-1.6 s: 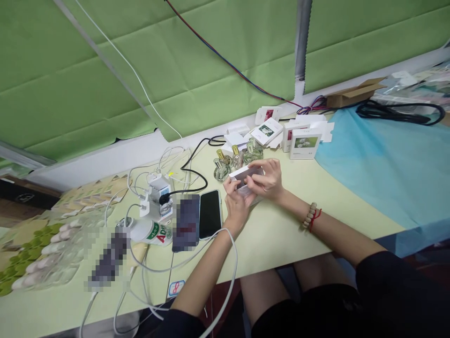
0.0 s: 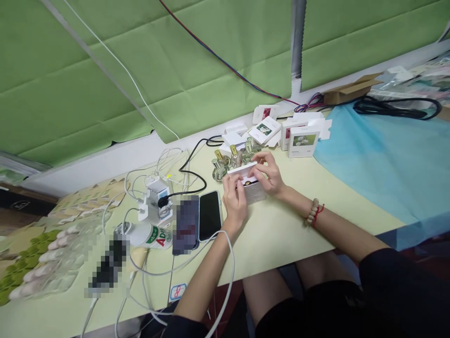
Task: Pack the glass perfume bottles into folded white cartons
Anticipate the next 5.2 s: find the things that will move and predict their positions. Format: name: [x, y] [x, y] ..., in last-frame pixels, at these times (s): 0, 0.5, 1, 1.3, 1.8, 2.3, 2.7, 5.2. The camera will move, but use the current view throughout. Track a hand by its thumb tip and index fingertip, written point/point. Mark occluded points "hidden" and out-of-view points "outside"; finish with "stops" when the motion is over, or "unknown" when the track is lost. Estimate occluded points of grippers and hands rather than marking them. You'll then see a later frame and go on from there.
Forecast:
white printed perfume carton: [250, 186] [249, 187] [250, 189] [250, 187] [250, 189] [250, 189] [250, 188] [278, 141]
left hand: [238, 183]/[243, 181] [237, 183]/[244, 180] [242, 182]/[239, 184] [241, 182]/[241, 183] [245, 181]/[240, 182] stops
right hand: [255, 171]/[249, 178] [252, 178]/[249, 171] [251, 175]/[243, 175] [251, 171]/[243, 170] [251, 171]/[244, 174] [249, 177]/[247, 177] [246, 178]/[250, 180] [254, 165]/[249, 168]

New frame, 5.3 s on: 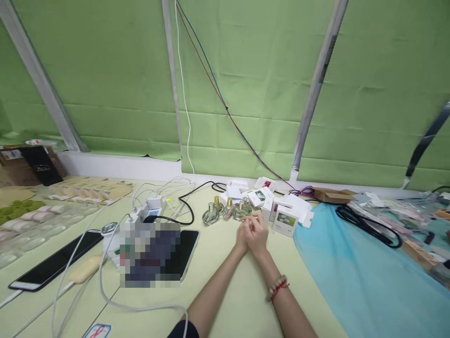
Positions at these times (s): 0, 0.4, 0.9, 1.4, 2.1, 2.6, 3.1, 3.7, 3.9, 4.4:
plain white cardboard insert: [295, 204] [295, 204] [295, 204] [295, 204] [295, 204] [267, 202] [247, 220] [250, 219] [247, 221] [243, 231]
right hand: [248, 220]/[243, 221] [254, 219]/[248, 222] [260, 197]/[255, 201] [303, 201]/[301, 203] [309, 200]/[310, 203] [281, 200]/[277, 195] [253, 212]/[242, 208] [247, 218]/[245, 196] [244, 224]/[242, 204] [242, 235]/[240, 230]

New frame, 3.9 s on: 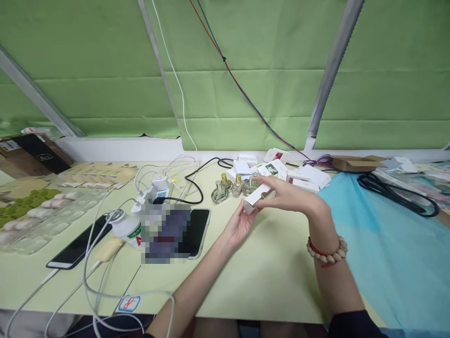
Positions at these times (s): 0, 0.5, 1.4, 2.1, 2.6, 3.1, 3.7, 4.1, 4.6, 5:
plain white cardboard insert: [257, 197] [253, 208] [241, 221] [246, 223] [253, 222] [259, 228] [261, 233] stops
left hand: [244, 200]/[252, 196] [248, 206]/[254, 202] [244, 201]/[249, 206] [246, 204]/[255, 205] [247, 209]/[256, 206] [249, 213]/[257, 207] [255, 209]/[263, 211] [253, 207]/[263, 213] [244, 202]/[263, 210] [245, 203]/[264, 210]
right hand: [255, 204]/[251, 181] [254, 214]/[250, 208] [254, 235]/[246, 225] [261, 229]/[245, 219] [268, 240]/[250, 203] [261, 228]/[249, 204] [267, 216]/[260, 206] [265, 216]/[255, 201] [264, 217]/[254, 206] [266, 217]/[256, 206]

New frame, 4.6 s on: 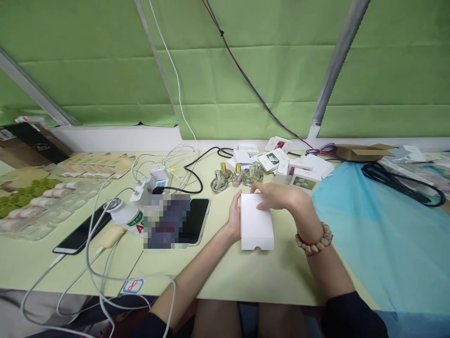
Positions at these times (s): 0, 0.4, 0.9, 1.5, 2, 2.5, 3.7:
plain white cardboard insert: [257, 223] [257, 224] [255, 225] [261, 233] [264, 236] [263, 234] [262, 232]
left hand: [242, 192]/[262, 200] [244, 193]/[262, 199] [243, 193]/[264, 200] [252, 201]/[271, 211] [254, 202]/[273, 210] [253, 202]/[273, 210] [250, 200]/[267, 208]
right hand: [262, 207]/[253, 195] [264, 207]/[254, 196] [264, 204]/[256, 192] [260, 161]/[256, 150] [288, 149]/[285, 146] [262, 154]/[270, 146] unknown

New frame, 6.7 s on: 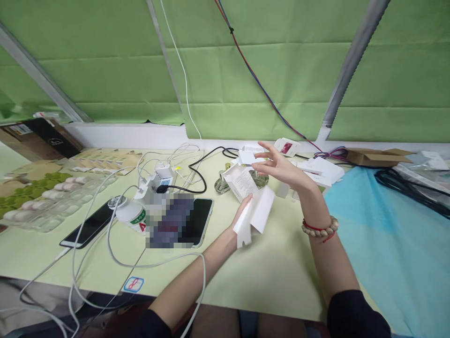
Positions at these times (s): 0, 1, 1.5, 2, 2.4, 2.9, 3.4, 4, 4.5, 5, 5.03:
plain white cardboard insert: [255, 214] [219, 213] [259, 171] [271, 163] [264, 171] [267, 172] [259, 180] [259, 179] [255, 184] hidden hidden
white carton with green flower picture: [240, 182] [241, 187] [242, 190] [247, 196] [254, 197] [256, 198] [258, 200] [257, 198] [257, 198] stops
right hand: [253, 167]/[257, 142] [232, 228]/[198, 183] [246, 190]/[247, 133] [268, 161]/[274, 120] [264, 164]/[268, 150] [261, 171]/[263, 146] [258, 159]/[264, 158] [248, 175]/[260, 164] [255, 177]/[258, 182] [265, 187]/[259, 187] [265, 187]/[259, 187]

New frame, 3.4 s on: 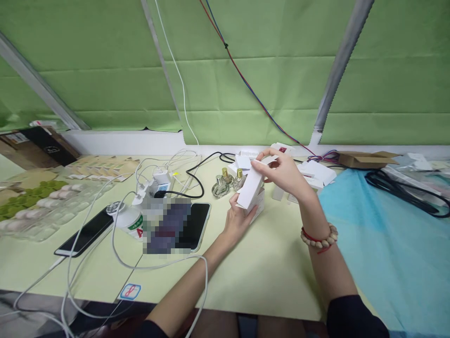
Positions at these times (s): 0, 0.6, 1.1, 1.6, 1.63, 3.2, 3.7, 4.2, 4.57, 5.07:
white carton with green flower picture: [255, 204] [253, 201] [253, 202] [256, 204] [256, 204] [238, 218] [236, 215] [242, 221] [240, 219] hidden
left hand: [254, 207]/[240, 195] [254, 208]/[242, 197] [245, 202]/[236, 191] [245, 203]/[248, 198] [245, 203]/[249, 199] [227, 192]/[236, 198] [240, 196]/[244, 206] [236, 199]/[247, 202] [241, 200]/[250, 206] unknown
right hand: [252, 163]/[258, 163] [244, 178]/[255, 168] [250, 181]/[253, 186] [260, 190]/[255, 191] [260, 190]/[255, 191] [256, 171]/[259, 177] [259, 172]/[259, 175] [262, 176]/[253, 173] [258, 176]/[249, 176] [257, 177]/[248, 177]

